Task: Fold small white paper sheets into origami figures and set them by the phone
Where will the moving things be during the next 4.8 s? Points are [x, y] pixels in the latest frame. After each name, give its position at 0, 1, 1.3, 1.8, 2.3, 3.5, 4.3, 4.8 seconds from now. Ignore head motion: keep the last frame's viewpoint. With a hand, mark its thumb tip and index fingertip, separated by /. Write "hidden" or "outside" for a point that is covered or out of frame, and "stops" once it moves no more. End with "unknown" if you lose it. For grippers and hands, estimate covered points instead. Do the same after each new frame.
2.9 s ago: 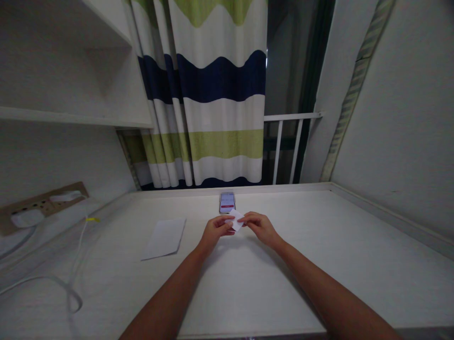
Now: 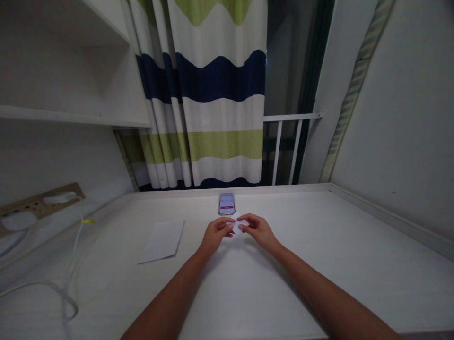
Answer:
right hand: [239, 227]/[238, 221] [240, 224]/[238, 221] [240, 224]/[238, 222] [240, 224]/[239, 222] [240, 225]/[239, 226] [239, 225]/[237, 225] [242, 219]/[239, 221] [244, 217]/[241, 218]

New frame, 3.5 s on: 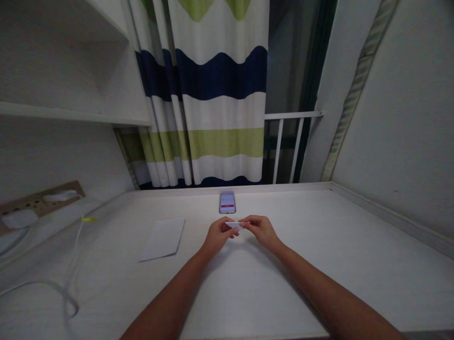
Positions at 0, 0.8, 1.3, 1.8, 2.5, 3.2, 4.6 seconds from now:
left hand: [241, 230]/[236, 227] [233, 220]/[238, 220] [235, 223]/[240, 221] [239, 230]/[239, 224] [239, 230]/[236, 221] [234, 223]/[234, 222] [243, 235]/[243, 236]
right hand: [240, 223]/[238, 223] [243, 218]/[240, 219] [244, 216]/[242, 217] [241, 221]/[241, 214] [239, 225]/[238, 219] [241, 226]/[234, 226] [238, 227]/[237, 228]

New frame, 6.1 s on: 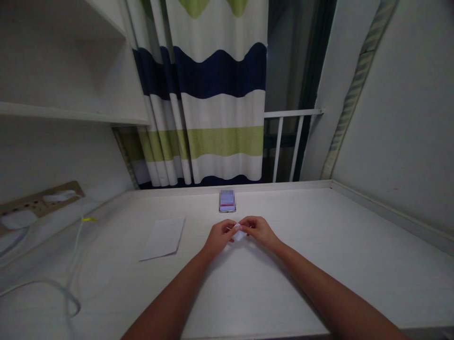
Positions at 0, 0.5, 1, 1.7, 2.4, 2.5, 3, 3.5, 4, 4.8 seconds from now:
folded white origami paper: [238, 231] [237, 231] [237, 230] [235, 217] [234, 216] [234, 217] [231, 219] [233, 222] [236, 223] [237, 225]
left hand: [241, 229]/[240, 228] [238, 227]/[236, 227] [236, 224]/[234, 225] [222, 213]/[222, 214] [223, 212]/[221, 213] [222, 213]/[221, 213] [235, 222]/[234, 219] [237, 224]/[237, 224] stops
right hand: [237, 228]/[236, 227] [237, 228]/[239, 229] [238, 225]/[240, 227] [245, 215]/[247, 217] [247, 213]/[249, 214] [247, 214]/[249, 214] [245, 215]/[246, 216] [238, 226]/[238, 221] [237, 228]/[239, 225] [237, 228]/[238, 227]

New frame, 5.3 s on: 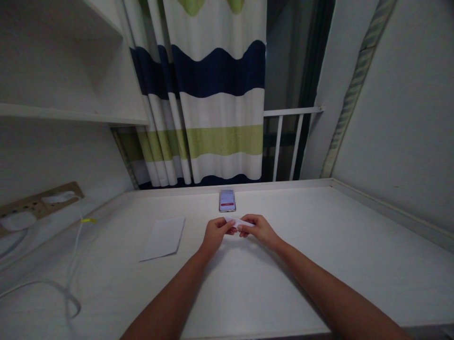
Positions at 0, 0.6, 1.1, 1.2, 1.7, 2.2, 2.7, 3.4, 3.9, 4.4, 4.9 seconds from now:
left hand: [236, 221]/[236, 224] [228, 214]/[231, 219] [224, 213]/[227, 214] [226, 213]/[228, 214] [230, 216]/[232, 214] [237, 222]/[238, 214] [238, 223]/[241, 217] [239, 224]/[242, 216] [238, 227]/[241, 217] [240, 230]/[239, 217] [237, 231]/[239, 218]
right hand: [238, 228]/[239, 227] [239, 225]/[239, 222] [240, 222]/[237, 218] [240, 222]/[237, 217] [239, 225]/[234, 221] [237, 227]/[239, 225] stops

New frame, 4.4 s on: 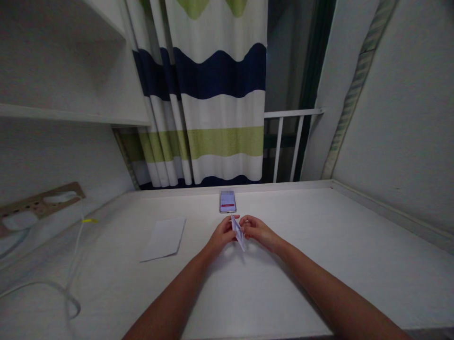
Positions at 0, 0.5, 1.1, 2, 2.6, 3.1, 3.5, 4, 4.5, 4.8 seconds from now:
folded white origami paper: [238, 231] [238, 232] [239, 231] [239, 231] [240, 229] [242, 227] [234, 218] [236, 218] [238, 219] [242, 213]
left hand: [240, 231]/[239, 218] [237, 232]/[239, 219] [237, 233]/[239, 220] [238, 232]/[240, 221] [238, 231]/[239, 220] [233, 220]/[236, 223] [226, 215]/[224, 216] [225, 216]/[228, 221] [228, 219]/[227, 223] [234, 211]/[232, 214]
right hand: [239, 230]/[241, 226] [240, 228]/[242, 225] [241, 226]/[243, 224] [241, 225]/[243, 224] [242, 224]/[243, 222] [244, 219]/[242, 221] [244, 219]/[245, 219] [247, 216]/[247, 217] [249, 215]/[250, 216] [254, 209]/[255, 212]

